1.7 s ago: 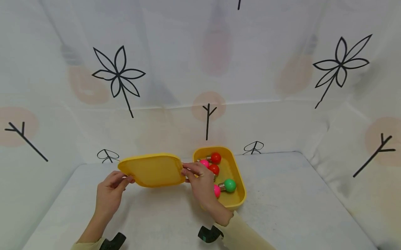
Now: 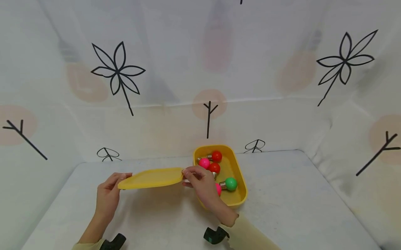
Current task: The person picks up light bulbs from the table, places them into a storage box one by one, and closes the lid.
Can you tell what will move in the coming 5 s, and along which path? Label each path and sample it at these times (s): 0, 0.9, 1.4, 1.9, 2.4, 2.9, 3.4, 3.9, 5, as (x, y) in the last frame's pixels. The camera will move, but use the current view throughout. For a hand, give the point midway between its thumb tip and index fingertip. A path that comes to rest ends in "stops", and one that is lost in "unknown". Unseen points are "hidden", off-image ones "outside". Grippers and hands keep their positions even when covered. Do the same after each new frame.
yellow plastic lid: (152, 178) (157, 186) (158, 183) (158, 183) (163, 182) (173, 181) (185, 179) (194, 178) (217, 174)
left hand: (132, 175) (138, 180) (139, 177) (140, 178) (144, 179) (154, 180) (166, 181) (176, 184) (203, 181)
right hand: (188, 173) (187, 176) (188, 173) (188, 172) (193, 171) (201, 171) (213, 170) (222, 170) (243, 170)

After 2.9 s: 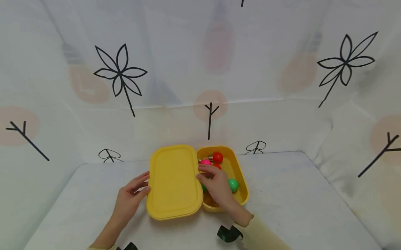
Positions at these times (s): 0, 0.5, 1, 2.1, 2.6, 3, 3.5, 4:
yellow plastic lid: (174, 182) (186, 180) (195, 179) (218, 175) (219, 175) (219, 176) (219, 176) hidden
left hand: (156, 181) (167, 182) (178, 185) (204, 182) stops
right hand: (203, 172) (214, 171) (223, 171) (245, 172) stops

